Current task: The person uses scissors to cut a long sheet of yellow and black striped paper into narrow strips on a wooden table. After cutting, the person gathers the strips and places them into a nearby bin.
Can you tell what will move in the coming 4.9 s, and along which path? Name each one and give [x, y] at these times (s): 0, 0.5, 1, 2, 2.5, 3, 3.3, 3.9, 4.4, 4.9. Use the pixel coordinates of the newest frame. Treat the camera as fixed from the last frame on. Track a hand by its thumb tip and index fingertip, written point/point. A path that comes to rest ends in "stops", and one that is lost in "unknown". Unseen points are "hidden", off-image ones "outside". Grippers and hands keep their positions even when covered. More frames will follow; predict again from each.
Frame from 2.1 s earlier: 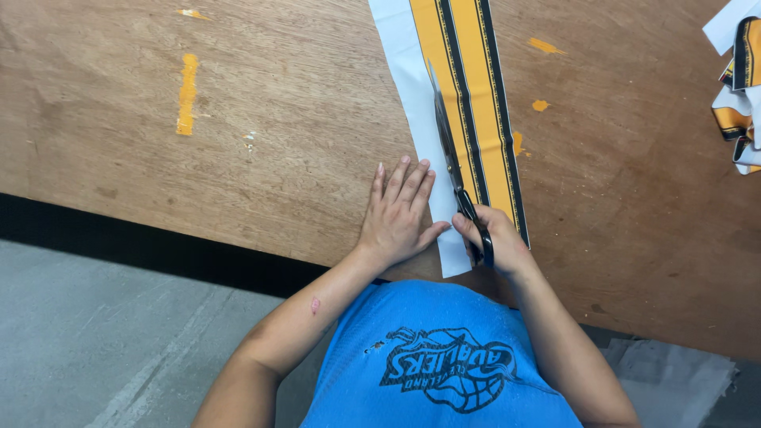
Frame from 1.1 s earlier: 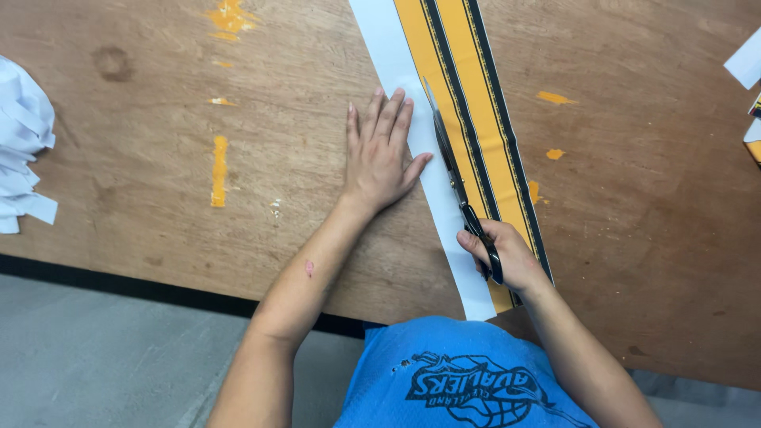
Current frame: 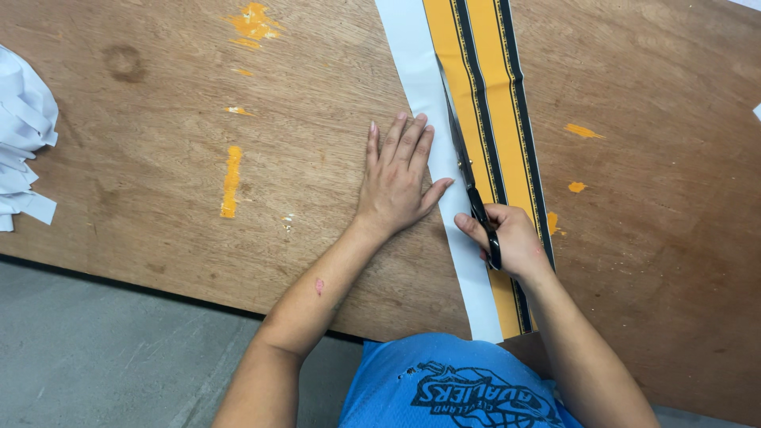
black tailor scissors: [467, 172] [461, 139] [456, 126] [441, 54] [436, 44] [426, 8] [426, 1] outside outside outside
left hand: [450, 180]/[427, 126] [450, 181]/[427, 128] [446, 182]/[426, 129] outside outside stops
right hand: [457, 218]/[477, 240] [459, 183]/[472, 211] [448, 168]/[452, 191] [436, 95]/[458, 136] [425, 92]/[448, 127] [423, 48]/[446, 95] [417, 48]/[443, 89] [408, 1]/[437, 51] outside/[433, 37] outside/[428, 15]

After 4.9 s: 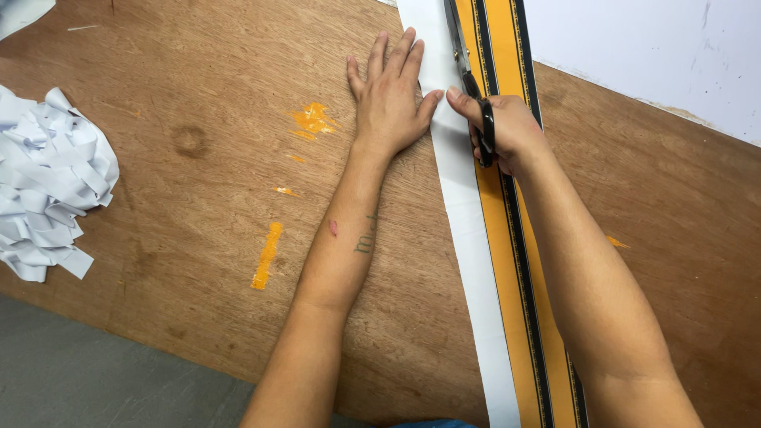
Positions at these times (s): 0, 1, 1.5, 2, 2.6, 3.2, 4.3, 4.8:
black tailor scissors: [463, 64] [534, 145] outside outside [692, 405] outside outside outside
yellow and black striped strip: [504, 200] [504, 200] [504, 200] [504, 200] [504, 200] [514, 252] [521, 293] [522, 297]
white offcut strip: [461, 202] [459, 188] [520, 383] outside hidden hidden hidden hidden
left hand: [439, 94]/[418, 44] [431, 82]/[422, 69] [468, 361]/[471, 348] [466, 420]/[489, 415] [244, 359]/[220, 343] outside outside outside
right hand: [447, 94]/[474, 134] [531, 196]/[544, 214] outside outside [638, 413]/outside outside outside outside

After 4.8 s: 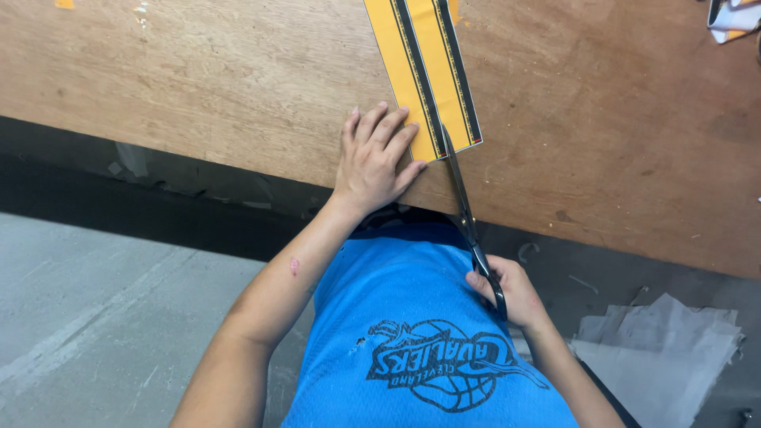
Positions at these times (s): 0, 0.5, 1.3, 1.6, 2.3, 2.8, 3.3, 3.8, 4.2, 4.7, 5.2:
black tailor scissors: [468, 224] [463, 196] [458, 167] [457, 169] [450, 140] [451, 137] [441, 106] [437, 96] [430, 67] [425, 44] [417, 26]
yellow and black striped strip: [421, 59] [428, 61] [426, 64] [428, 65] [426, 52] [426, 51] [426, 47] [425, 40] [425, 35] [421, 23] [421, 14]
right hand: [465, 273]/[478, 284] [461, 246]/[473, 259] [459, 219]/[468, 234] [454, 218]/[466, 233] [452, 190]/[463, 212] [445, 192]/[461, 208] [440, 155]/[451, 177] [439, 143]/[449, 168] [430, 116]/[444, 145] [429, 96]/[441, 127] [416, 81]/[432, 108]

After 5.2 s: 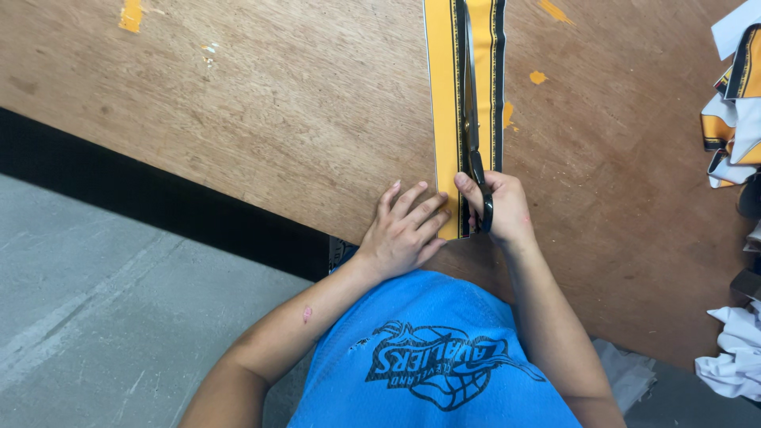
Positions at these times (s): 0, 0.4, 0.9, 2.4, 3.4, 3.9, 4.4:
black tailor scissors: [472, 128] [475, 102] [470, 89] [476, 2] [501, 235] [498, 264] [498, 253]
yellow and black striped strip: [467, 95] [467, 82] [466, 70] [464, 41] [482, 159] [513, 174] [498, 162]
left hand: [441, 243]/[446, 214] [442, 243]/[446, 213] [442, 242]/[446, 214] [440, 241]/[445, 215] [483, 365]/[484, 358] [486, 228]/[490, 195] [475, 199]/[471, 140]
right hand: [460, 176]/[467, 201] [468, 148]/[470, 179] [456, 137]/[466, 166] [466, 44]/[473, 90] [497, 275]/[504, 289] [495, 314]/[500, 323] [492, 296]/[496, 309]

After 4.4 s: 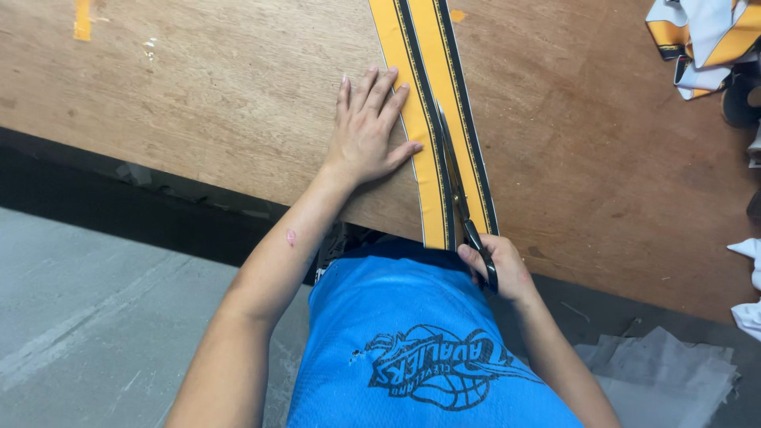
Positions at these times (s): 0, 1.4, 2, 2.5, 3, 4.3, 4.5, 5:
black tailor scissors: [461, 202] [456, 176] [448, 143] [446, 129] [440, 106] [431, 58] [427, 47] [425, 34]
yellow and black striped strip: [433, 101] [433, 94] [430, 83] [425, 72] [424, 64] [424, 72] [424, 69] [422, 65]
left hand: [419, 144]/[401, 83] [419, 145]/[395, 78] [418, 147]/[395, 78] [417, 144]/[396, 76] [416, 141]/[395, 75] [389, 11]/outside stops
right hand: [460, 247]/[470, 263] [449, 221]/[460, 236] [445, 188]/[456, 209] [446, 177]/[456, 198] [434, 158]/[447, 178] [429, 108]/[441, 134] [423, 94]/[437, 123] [422, 84]/[436, 113]

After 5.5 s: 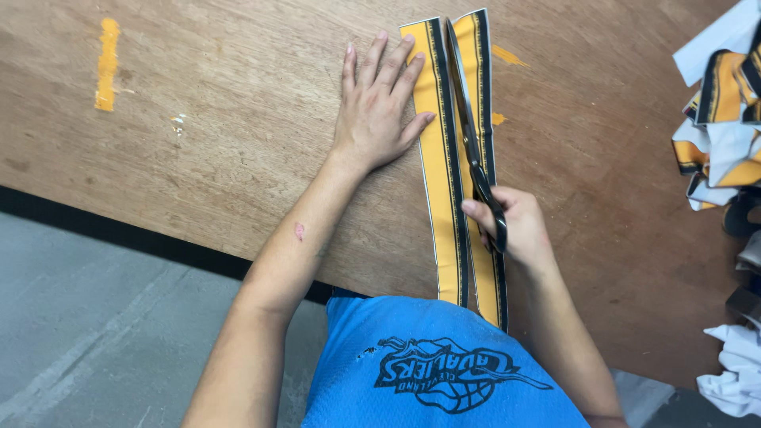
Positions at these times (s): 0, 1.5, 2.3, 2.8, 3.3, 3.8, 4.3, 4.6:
black tailor scissors: [471, 145] [636, 293] [654, 311] stops
yellow and black striped strip: [461, 176] outside outside outside outside hidden hidden hidden
pile of yellow, black and white strips: [721, 126] [721, 126] outside [578, 67] [397, 124] [411, 130] [445, 177] [452, 169]
left hand: [429, 113]/[416, 54] outside outside [622, 35]/[604, 19] [336, 142]/[285, 112] [444, 197]/[412, 179] [382, 259]/[325, 229] [486, 320]/[399, 290]
right hand: [465, 205]/[473, 217] [646, 342]/[661, 328] outside outside outside [465, 113]/[470, 91] [559, 226]/[580, 190] [569, 116]/[600, 62]

